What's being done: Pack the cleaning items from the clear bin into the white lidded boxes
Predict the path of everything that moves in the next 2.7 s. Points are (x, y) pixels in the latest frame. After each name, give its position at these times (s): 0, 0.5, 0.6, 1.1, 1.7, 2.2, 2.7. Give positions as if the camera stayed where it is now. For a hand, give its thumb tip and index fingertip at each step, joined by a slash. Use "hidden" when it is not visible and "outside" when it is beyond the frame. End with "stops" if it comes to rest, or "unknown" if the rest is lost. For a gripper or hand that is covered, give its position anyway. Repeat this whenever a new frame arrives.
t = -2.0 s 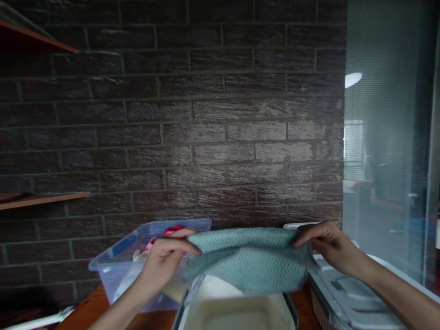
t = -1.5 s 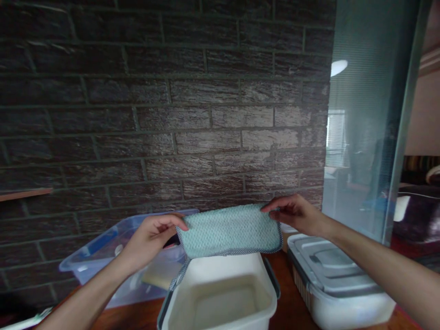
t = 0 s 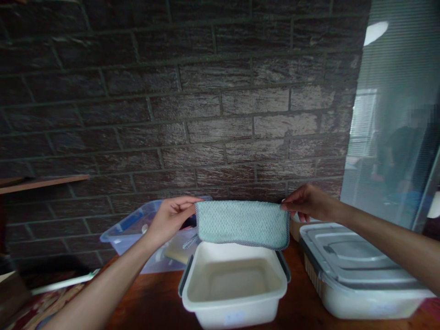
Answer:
green cleaning cloth: (242, 225) (243, 222) (244, 219) (240, 215) (239, 219) (239, 211) (238, 233)
left hand: (202, 207)/(205, 203) (197, 207)/(204, 201) (200, 208)/(205, 200) (201, 206)/(204, 203) (199, 204)/(202, 207) (195, 198)/(196, 208) (205, 214)/(204, 212)
right hand: (283, 208)/(282, 213) (282, 195)/(280, 197) (281, 197)/(279, 194) (283, 202)/(282, 196) (280, 205)/(279, 205) (274, 187)/(279, 195) (263, 209)/(265, 211)

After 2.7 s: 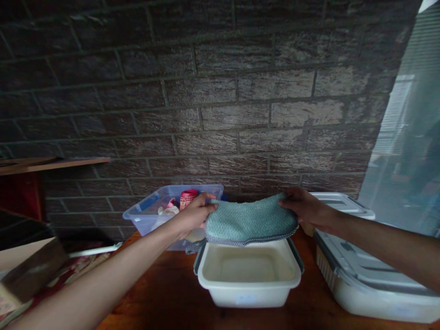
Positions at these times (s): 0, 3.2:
green cleaning cloth: (250, 222) (249, 263)
left hand: (219, 201)/(217, 199) (235, 271)/(238, 276)
right hand: (278, 200)/(279, 202) (259, 283)/(253, 281)

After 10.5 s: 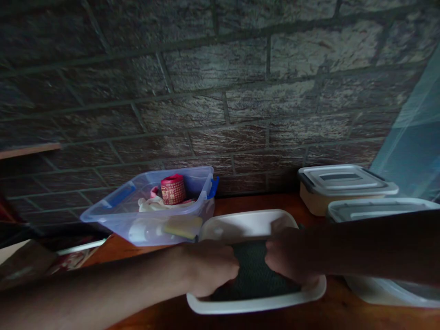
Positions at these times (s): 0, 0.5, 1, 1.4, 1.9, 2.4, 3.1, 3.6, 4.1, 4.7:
green cleaning cloth: (253, 270) (266, 275) stops
red roll of trash bags with white label: (173, 190) (173, 190) (173, 190) (173, 190) (174, 191) (188, 188) (245, 177) (224, 166) (243, 180) (234, 185)
left hand: (212, 283)/(218, 297) (229, 253)/(227, 261) (235, 238)/(235, 243) (179, 171)/(177, 170) (184, 187)/(176, 186) unknown

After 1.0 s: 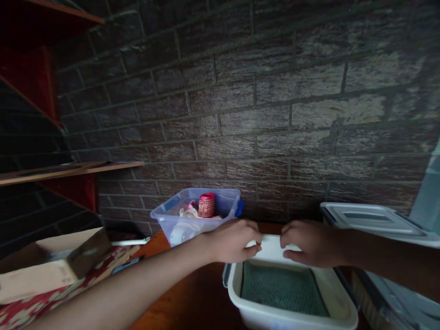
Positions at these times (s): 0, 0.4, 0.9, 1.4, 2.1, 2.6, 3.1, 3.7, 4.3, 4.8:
red roll of trash bags with white label: (206, 205) (206, 205) (208, 206) (223, 204) (271, 200) (256, 191) (268, 202) (262, 205) (263, 209) (264, 209)
left hand: (258, 248)/(258, 253) (219, 190)/(218, 189) (217, 203)/(211, 201) unknown
right hand: (288, 254)/(284, 252) (244, 208)/(244, 205) (226, 206)/(230, 204) (241, 195)/(243, 186) (274, 220)/(270, 182) (265, 207)/(271, 175) (282, 188)/(274, 175) (275, 187)/(267, 176) (276, 189)/(267, 175) (278, 190)/(268, 176)

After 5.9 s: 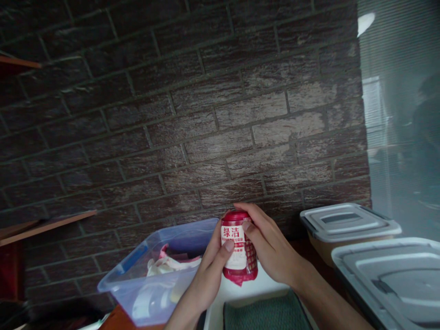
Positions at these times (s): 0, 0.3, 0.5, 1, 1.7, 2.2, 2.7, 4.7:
red roll of trash bags with white label: (239, 247) (238, 246) (238, 244) (230, 228) (231, 230) (231, 231) (232, 230) (229, 237)
left hand: (231, 238)/(232, 216) (229, 236)/(233, 214) (225, 234)/(230, 214) (223, 229)/(213, 207) stops
right hand: (248, 222)/(234, 207) (247, 220)/(236, 206) (246, 218)/(239, 202) (234, 231)/(237, 197) (238, 232)/(238, 196) (240, 230)/(237, 198) (240, 231)/(236, 199) (239, 234)/(236, 202)

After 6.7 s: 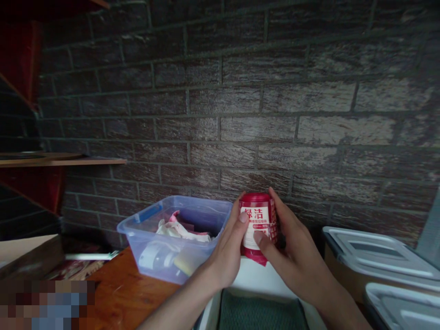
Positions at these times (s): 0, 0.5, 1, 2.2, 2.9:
right hand: (261, 234)/(272, 190) (272, 231)/(274, 191) (271, 232)/(273, 191) (265, 237)/(272, 190) (269, 232)/(272, 190)

